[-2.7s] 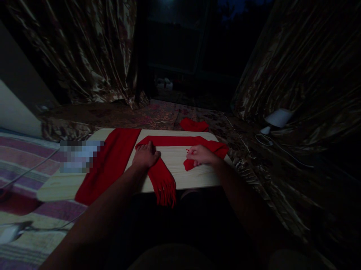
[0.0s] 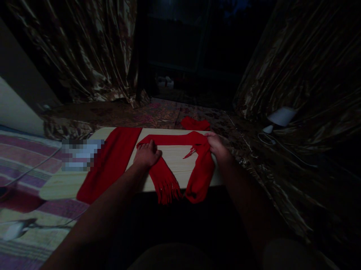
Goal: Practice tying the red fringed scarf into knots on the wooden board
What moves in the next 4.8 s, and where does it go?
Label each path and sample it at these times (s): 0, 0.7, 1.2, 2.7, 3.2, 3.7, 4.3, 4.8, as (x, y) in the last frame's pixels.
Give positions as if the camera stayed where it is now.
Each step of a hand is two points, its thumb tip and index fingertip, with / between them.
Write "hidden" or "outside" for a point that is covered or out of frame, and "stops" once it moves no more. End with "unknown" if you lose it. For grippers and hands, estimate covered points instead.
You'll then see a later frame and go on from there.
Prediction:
red fringed scarf: (180, 140) (182, 140) (181, 139) (178, 139) (182, 140) (185, 147) (179, 152) (177, 151)
left hand: (159, 150)/(153, 142) (160, 150)/(152, 141) (160, 150)/(152, 141) (160, 150)/(151, 140) (159, 149)/(154, 142) (165, 168)/(164, 169) (164, 163)/(168, 165) (156, 158)/(155, 160)
right hand: (205, 138)/(205, 135) (209, 158)/(208, 139) (198, 149)/(195, 143) (191, 135)/(190, 128) (187, 152)/(192, 147) (203, 170)/(198, 170) (174, 154)/(174, 154) (163, 181)/(167, 177)

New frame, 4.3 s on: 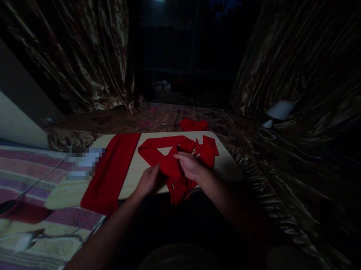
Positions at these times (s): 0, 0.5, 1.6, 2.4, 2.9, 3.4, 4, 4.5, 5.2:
left hand: (163, 166)/(168, 167) (155, 162)/(154, 163) (160, 162)/(159, 159) (159, 161)/(157, 158) (157, 157)/(156, 158) (161, 154)/(159, 149) (163, 147)/(158, 148) (167, 144)/(165, 144) (165, 151)/(164, 150)
right hand: (171, 156)/(172, 156) (163, 184)/(166, 179) (187, 145)/(184, 144) (186, 149)/(184, 145) (181, 153)/(178, 147) (187, 148)/(186, 142) (193, 145)/(192, 144) (194, 143)/(195, 139) (180, 163)/(184, 163)

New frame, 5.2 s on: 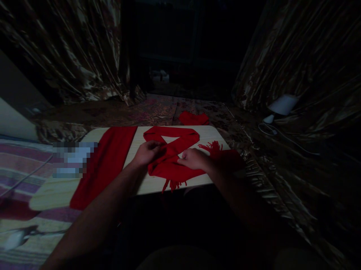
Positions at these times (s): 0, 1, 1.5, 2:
left hand: (163, 147)/(163, 145) (166, 156)/(167, 147) (165, 159)/(167, 148) (166, 146)/(165, 148)
right hand: (179, 160)/(184, 160) (175, 147)/(172, 138) (176, 148)/(172, 141) (174, 152)/(174, 137)

